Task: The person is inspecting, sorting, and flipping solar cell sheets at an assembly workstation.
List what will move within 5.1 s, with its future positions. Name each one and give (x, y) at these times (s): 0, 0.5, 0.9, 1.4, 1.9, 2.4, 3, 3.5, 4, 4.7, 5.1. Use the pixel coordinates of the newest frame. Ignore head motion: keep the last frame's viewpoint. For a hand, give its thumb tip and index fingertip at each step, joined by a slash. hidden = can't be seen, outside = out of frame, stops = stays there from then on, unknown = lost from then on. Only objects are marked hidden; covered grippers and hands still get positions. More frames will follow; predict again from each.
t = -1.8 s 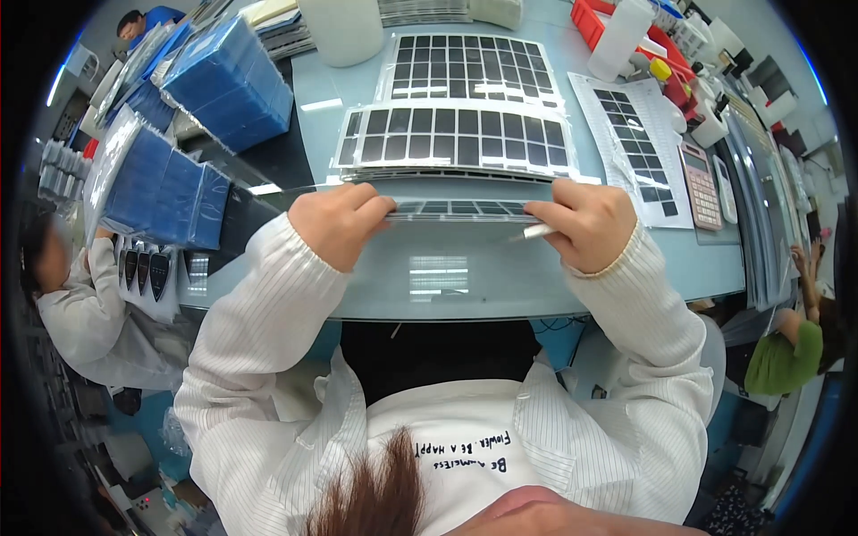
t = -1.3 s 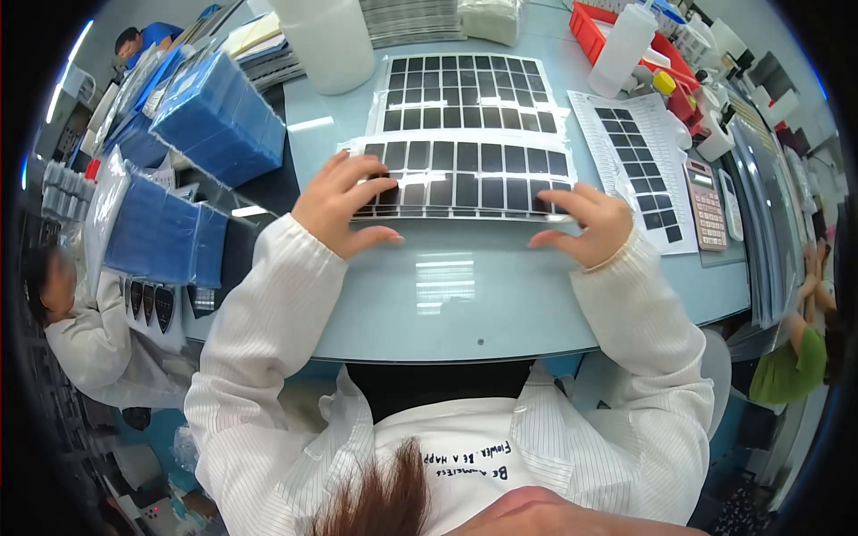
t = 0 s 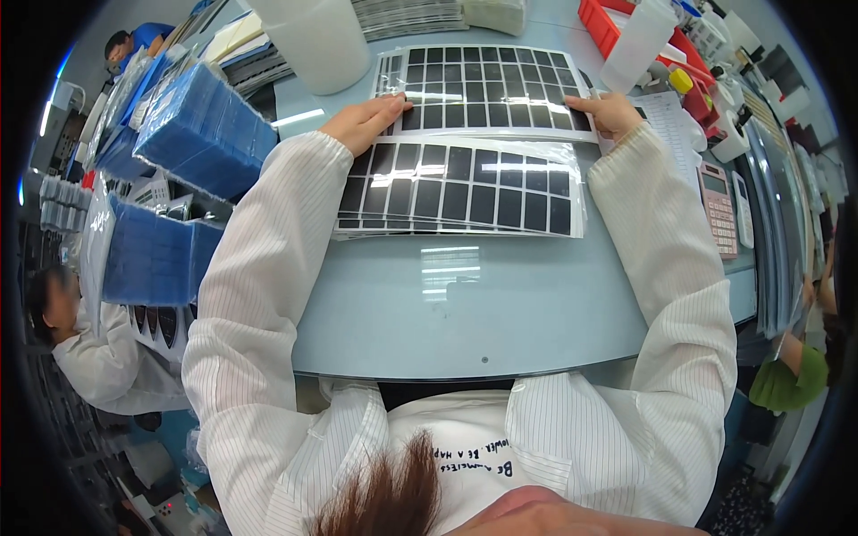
craft knife with white handle: (594, 96) (647, 60) (663, 117) (674, 210) (667, 314) (670, 341) (671, 350) (663, 360) (668, 357) (645, 332) (656, 185)
white sheet of dark cells: (493, 90) (502, 36) (490, 129) (457, 246) (450, 287) (435, 321) (442, 328) (430, 338) (430, 344) (431, 324) (455, 197)
left hand: (400, 102)/(406, 105) (385, 85)/(364, 57) (302, 181)/(301, 151) (339, 292)/(335, 279) (324, 343)/(322, 326) (320, 373)/(314, 362) (302, 371)/(294, 357) (296, 378)/(288, 359) (294, 381)/(282, 362) (309, 357)/(292, 354) (292, 178)/(302, 163)
right hand: (565, 100)/(583, 112) (608, 54)/(607, 48) (692, 164)/(692, 150) (586, 285)/(596, 268) (619, 301)/(620, 290) (624, 329)/(624, 313) (622, 338)/(623, 319) (613, 349)/(613, 327) (619, 347)/(620, 329) (598, 325)/(598, 286) (616, 186)/(612, 160)

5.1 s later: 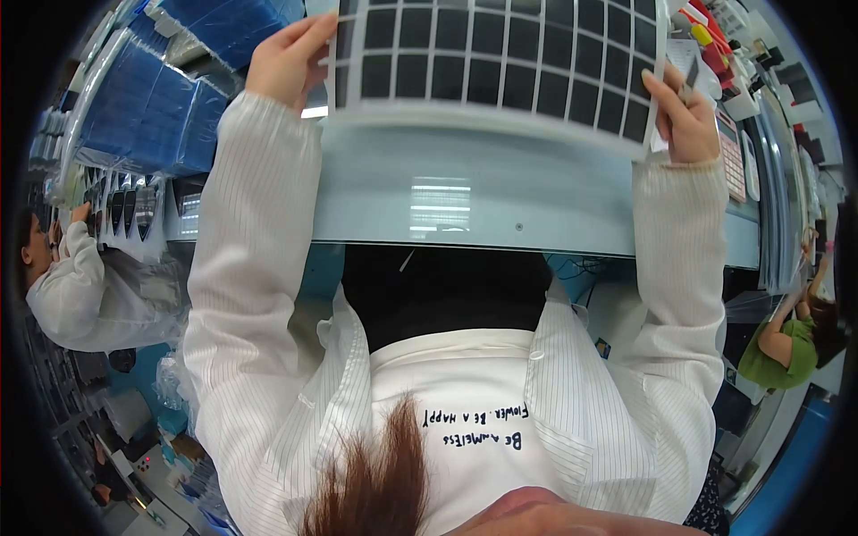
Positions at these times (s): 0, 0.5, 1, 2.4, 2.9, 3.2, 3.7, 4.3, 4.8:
craft knife with white handle: (686, 88) (674, 197) (636, 275) (389, 251) (436, 249) (493, 249) (520, 249) (528, 251) (593, 250)
white sheet of dark cells: (499, 56) (495, 169) (464, 263) (455, 218) (454, 235) (454, 244) (460, 247) (460, 247) (468, 247)
left hand: (329, 20)/(337, 19) (310, 97)/(314, 160) (369, 286)/(374, 285) (395, 274)/(405, 281) (393, 267)/(406, 276) (389, 266)/(402, 274) (388, 272)/(397, 280) (386, 267)/(395, 280) (373, 266)/(376, 288)
right hand: (650, 79)/(645, 63) (642, 196)/(619, 183) (608, 291)/(608, 265) (432, 260)/(402, 246) (473, 253)/(454, 249) (524, 247)/(516, 247) (545, 248)/(551, 254) (550, 253)/(558, 258) (611, 252)/(617, 255)

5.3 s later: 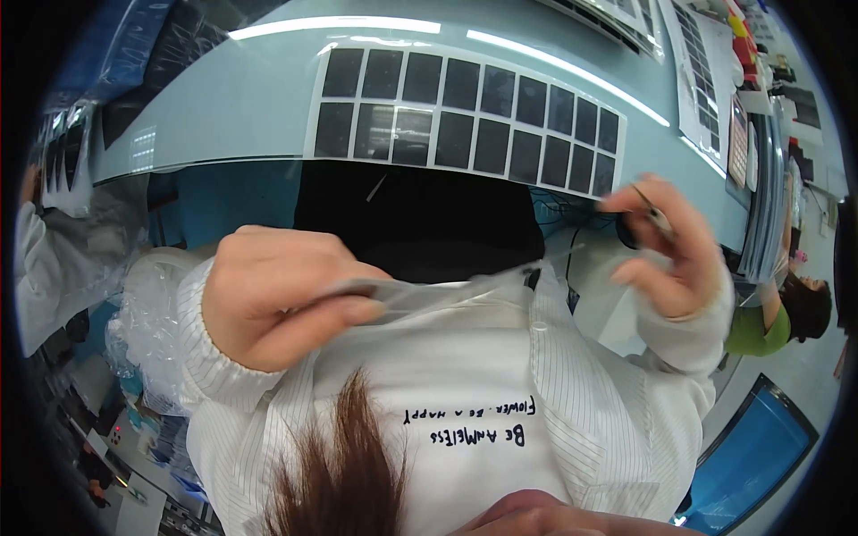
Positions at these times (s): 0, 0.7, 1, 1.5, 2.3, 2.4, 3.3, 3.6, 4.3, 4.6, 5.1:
craft knife with white handle: (658, 217) (617, 177) (605, 219) (552, 221) (653, 135) (650, 72) (675, 25) (679, 16) (607, 152) (451, 182) (407, 176)
white sheet of dark cells: (449, 292) (506, 122) (486, 122) (510, 112) outside outside hidden hidden hidden hidden hidden
white sheet of dark cells: (619, 13) (619, 13) (619, 13) (619, 13) hidden hidden (516, 21) (524, 33) (510, 51) (506, 53) (502, 51)
thin clear film strip: hidden hidden hidden hidden hidden hidden hidden hidden (483, 189) (419, 180) (398, 181)
left hand: (369, 297)/(375, 277) (435, 277)/(471, 151) (376, 162)/(421, 110) (404, 145)/(422, 96) unknown
right hand: (611, 280)/(618, 199) (600, 173)/(576, 211) (600, 225)/(573, 245) (556, 192)/(567, 142) (682, 65)/(688, 36) (675, 21)/outside outside outside/(634, 2) (599, 168)/(593, 123) (491, 199)/(464, 162) (444, 191)/(431, 171)

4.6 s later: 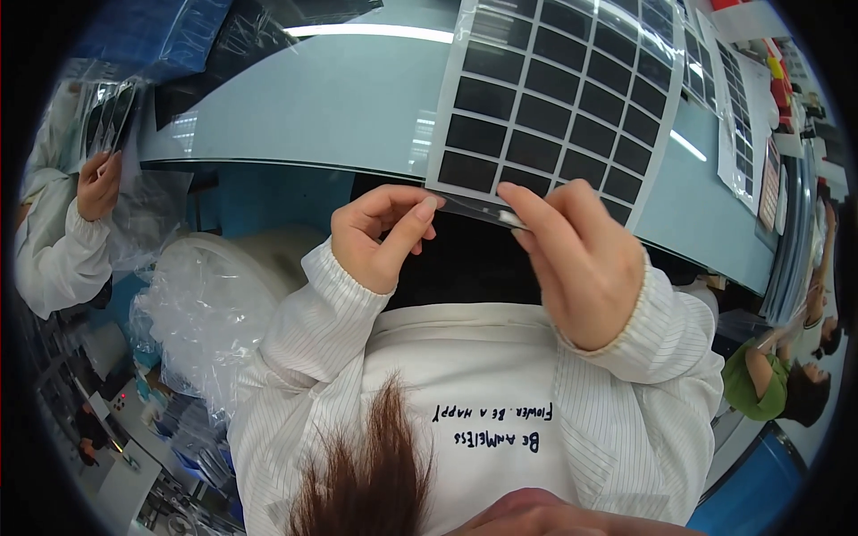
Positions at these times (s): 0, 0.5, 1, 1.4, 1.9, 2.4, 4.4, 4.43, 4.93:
craft knife with white handle: (509, 218) (469, 207) (465, 206) (520, 217) (605, 237) (666, 255) (601, 240) (600, 237) (627, 248)
white sheet of dark cells: (563, 94) (559, 92) (555, 94) (556, 96) (550, 106) (570, 99) (548, 124) stops
thin clear film strip: (476, 210) (457, 209) (453, 209) (485, 213) (515, 222) (404, 240) hidden hidden hidden
left hand: (425, 204)/(435, 201) (426, 208)/(434, 206) (423, 209)/(428, 206) (424, 204)/(427, 205) (417, 206)/(421, 206) (346, 231)/(336, 241) (413, 225)/(422, 229) (416, 218)/(423, 226) (429, 202)/(430, 210)
right hand: (543, 237)/(524, 202) (500, 225)/(492, 206) (507, 235)/(488, 207) (553, 244)/(550, 227) (631, 255)/(633, 249) (659, 260)/(665, 243) (581, 258)/(605, 202) (581, 257)/(604, 199) (591, 284)/(622, 213)

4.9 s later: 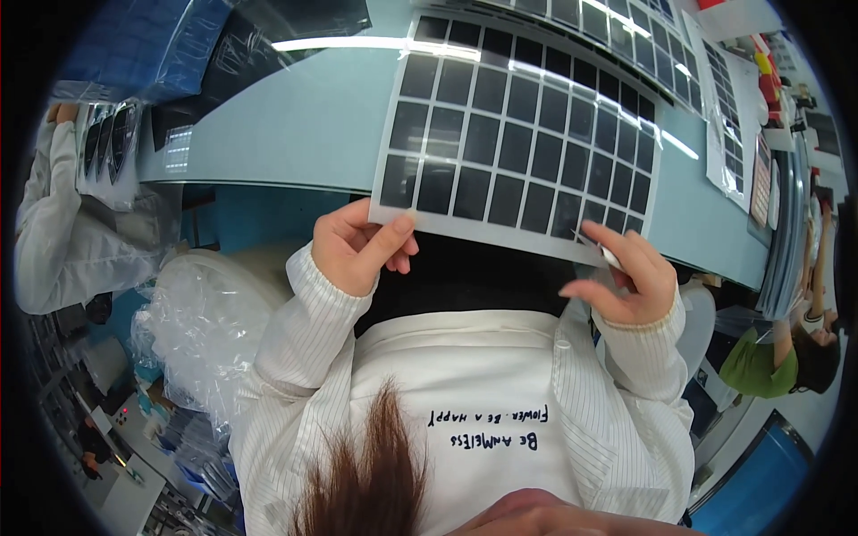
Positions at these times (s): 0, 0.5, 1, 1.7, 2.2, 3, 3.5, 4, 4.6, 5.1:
craft knife with white handle: (607, 255) (623, 213) (636, 200) (747, 248) (635, 234) (601, 179) (511, 273) (435, 203) (436, 200) (444, 203)
white sheet of dark cells: (526, 131) (532, 118) (531, 117) (532, 127) (536, 123) (539, 114) (535, 122) stops
left hand: (409, 217)/(412, 224) (417, 198)/(420, 222) (419, 196)/(421, 217) (415, 198)/(418, 221) (403, 201)/(419, 220) (392, 198)/(400, 211) (386, 210)/(396, 212) (392, 212)/(402, 210) (393, 211)/(401, 209) (387, 212)/(392, 207)
right hand: (572, 290)/(601, 220) (590, 269)/(619, 180) (596, 270)/(625, 161) (728, 253)/(744, 227) (632, 239)/(631, 214) (610, 190)/(608, 180) (539, 265)/(528, 231) (473, 214)/(464, 200) (481, 217)/(462, 199) (495, 221)/(472, 202)

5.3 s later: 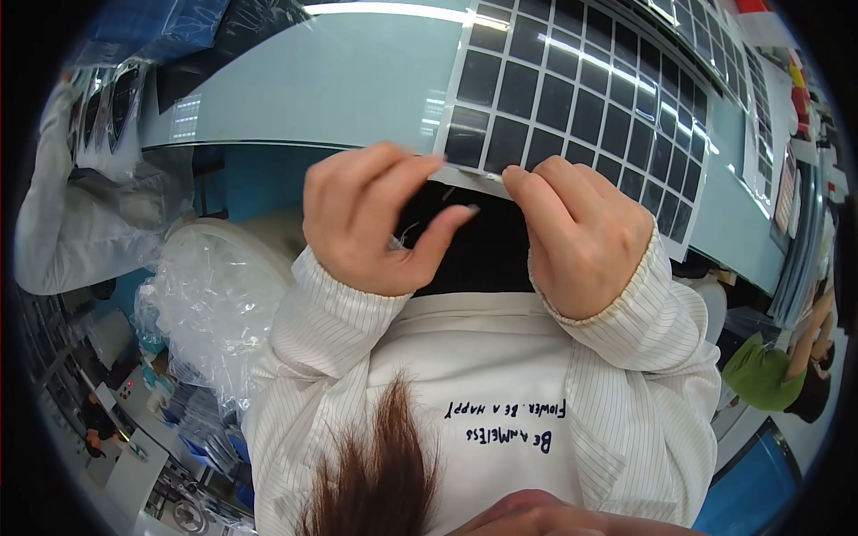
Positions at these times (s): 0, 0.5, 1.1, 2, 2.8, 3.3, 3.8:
craft knife with white handle: (493, 177) (541, 191) (632, 224) (668, 297) (679, 230) (681, 192) (713, 241)
white sheet of dark cells: (587, 99) (587, 99) (587, 99) (587, 99) (586, 116) (559, 134) (555, 179)
left hand: (442, 187)/(441, 156) (442, 166)/(460, 149) (427, 160)/(448, 148) (438, 173)/(475, 159) (511, 201)/(571, 157) (365, 175)/(360, 161) (461, 204)/(459, 205)
right hand: (546, 199)/(528, 181) (588, 214)/(574, 200) (661, 240)/(659, 233) (648, 306)/(668, 261) (718, 336)/(738, 324) (680, 186)/(688, 142) (708, 245)/(721, 194)

